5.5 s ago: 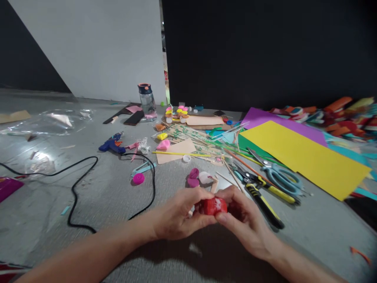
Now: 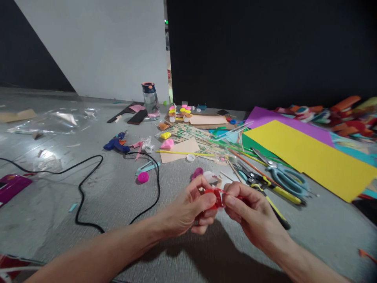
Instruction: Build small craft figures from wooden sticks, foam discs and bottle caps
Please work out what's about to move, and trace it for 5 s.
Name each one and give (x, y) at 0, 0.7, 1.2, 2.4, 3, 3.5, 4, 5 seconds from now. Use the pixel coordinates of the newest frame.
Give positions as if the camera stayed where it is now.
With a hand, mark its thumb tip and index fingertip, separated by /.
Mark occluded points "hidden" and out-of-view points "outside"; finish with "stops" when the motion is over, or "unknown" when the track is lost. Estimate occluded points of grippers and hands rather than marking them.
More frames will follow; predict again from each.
red bottle cap: (212, 199) (203, 201) (211, 201) (210, 195) (210, 201) (215, 197) (216, 208) (224, 192)
thin red plastic ring: (220, 197) (218, 204) (217, 209) (217, 213) stops
left hand: (218, 192)/(209, 197) (207, 208)/(202, 198) (221, 210)/(213, 203) (210, 193)/(212, 188) (211, 195)/(218, 199) (215, 201)/(208, 206) (213, 205)/(200, 218) (211, 226)/(208, 234)
right hand: (226, 194)/(231, 206) (233, 180)/(239, 196) (221, 201)/(215, 204) (213, 200)/(214, 198) (208, 206)/(206, 205) (211, 203)/(217, 199) (211, 215)/(216, 214) (219, 189)/(226, 209)

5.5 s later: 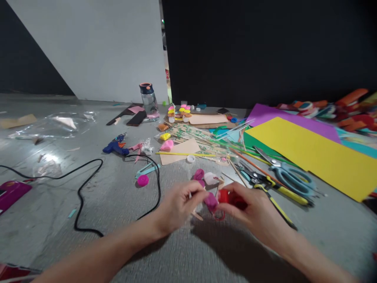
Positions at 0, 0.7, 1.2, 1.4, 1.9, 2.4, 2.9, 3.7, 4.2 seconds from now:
red bottle cap: (224, 197) (231, 183) (233, 196) (232, 200) (234, 208) hidden hidden hidden hidden
magenta foam disc cluster: (199, 176) (203, 185) (195, 184) (195, 190) (198, 194) (198, 194) (205, 188) (192, 196) (200, 187)
magenta foam disc piece: (210, 202) (210, 202) (210, 202) (210, 202) (210, 202) (213, 208) (209, 211) (209, 210) (209, 207)
left hand: (207, 192)/(202, 204) (210, 202)/(208, 180) (201, 180)/(200, 188) (210, 194)/(202, 192) (218, 202)/(207, 198) (207, 174)/(205, 180) (213, 188)/(216, 176) (200, 177)/(200, 179) (204, 180)/(206, 174)
right hand: (218, 202)/(221, 199) (224, 187)/(227, 188) (232, 199)/(237, 200) (230, 202)/(234, 203) (235, 209)/(237, 210) (220, 202)/(222, 205) (212, 196)/(211, 193) (215, 212)/(210, 210) (220, 201)/(218, 204)

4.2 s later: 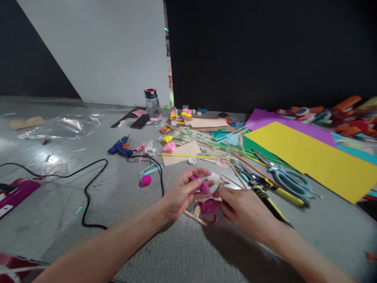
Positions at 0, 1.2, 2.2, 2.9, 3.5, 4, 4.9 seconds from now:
magenta foam disc cluster: (201, 186) (206, 192) (184, 178) (181, 177) (181, 177) (178, 178) (137, 166)
magenta foam disc piece: (209, 206) (210, 206) (209, 207) (215, 205) (196, 190) (186, 180) (144, 170)
short wooden stick piece: hidden hidden hidden hidden (213, 189) (211, 202) (211, 201)
left hand: (205, 179)/(207, 174) (213, 193)/(210, 195) (190, 178)/(188, 178) (214, 206)/(215, 207) (201, 182)/(202, 183) (187, 188)/(191, 173) (144, 149)/(143, 151)
right hand: (220, 200)/(218, 203) (214, 192)/(222, 205) (217, 206)/(217, 207) (221, 206)/(221, 213) (221, 193)/(218, 198) (220, 194)/(219, 200) (228, 187)/(220, 183)

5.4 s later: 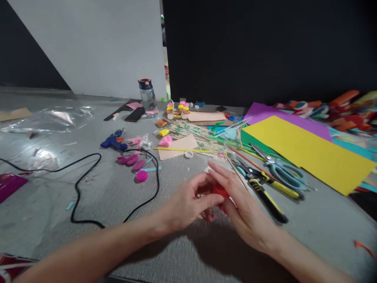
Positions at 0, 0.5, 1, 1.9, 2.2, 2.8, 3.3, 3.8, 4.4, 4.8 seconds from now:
red bottle cap: (220, 192) (215, 183) (215, 185) (219, 189) (218, 188) (218, 193) (219, 194) (219, 194) (197, 183) (190, 181)
left hand: (229, 199)/(226, 190) (211, 183)/(213, 185) (209, 184)/(208, 194) (207, 192)/(208, 192) (206, 194)/(206, 194) (209, 199)/(207, 208) (205, 196)/(207, 206) (188, 174)/(194, 173) (195, 182)/(199, 186) (192, 176)/(192, 169)
right hand: (223, 195)/(209, 173) (217, 184)/(219, 195) (218, 186)/(223, 197) (219, 200)/(211, 183) (218, 199)/(212, 182) (217, 207)/(211, 187) (225, 210)/(214, 188) (227, 212)/(211, 183) (232, 187)/(231, 197) (230, 206)/(230, 208)

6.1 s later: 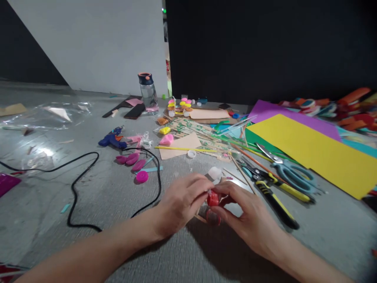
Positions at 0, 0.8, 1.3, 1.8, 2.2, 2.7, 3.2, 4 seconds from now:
red bottle cap: (213, 199) (214, 195) (219, 223) (217, 207) (221, 206) (219, 203) (221, 196) (224, 206)
left hand: (207, 193)/(214, 193) (209, 194)/(206, 201) (214, 220)/(211, 226) (209, 203)/(205, 209) (212, 201)/(208, 209) (210, 196)/(203, 211) (208, 191)/(206, 211) (216, 211)/(215, 223)
right hand: (214, 205)/(211, 197) (214, 202)/(215, 203) (230, 231)/(221, 214) (220, 207)/(211, 201) (225, 196)/(217, 201) (215, 212)/(212, 194) (228, 198)/(217, 204) (226, 214)/(212, 205)

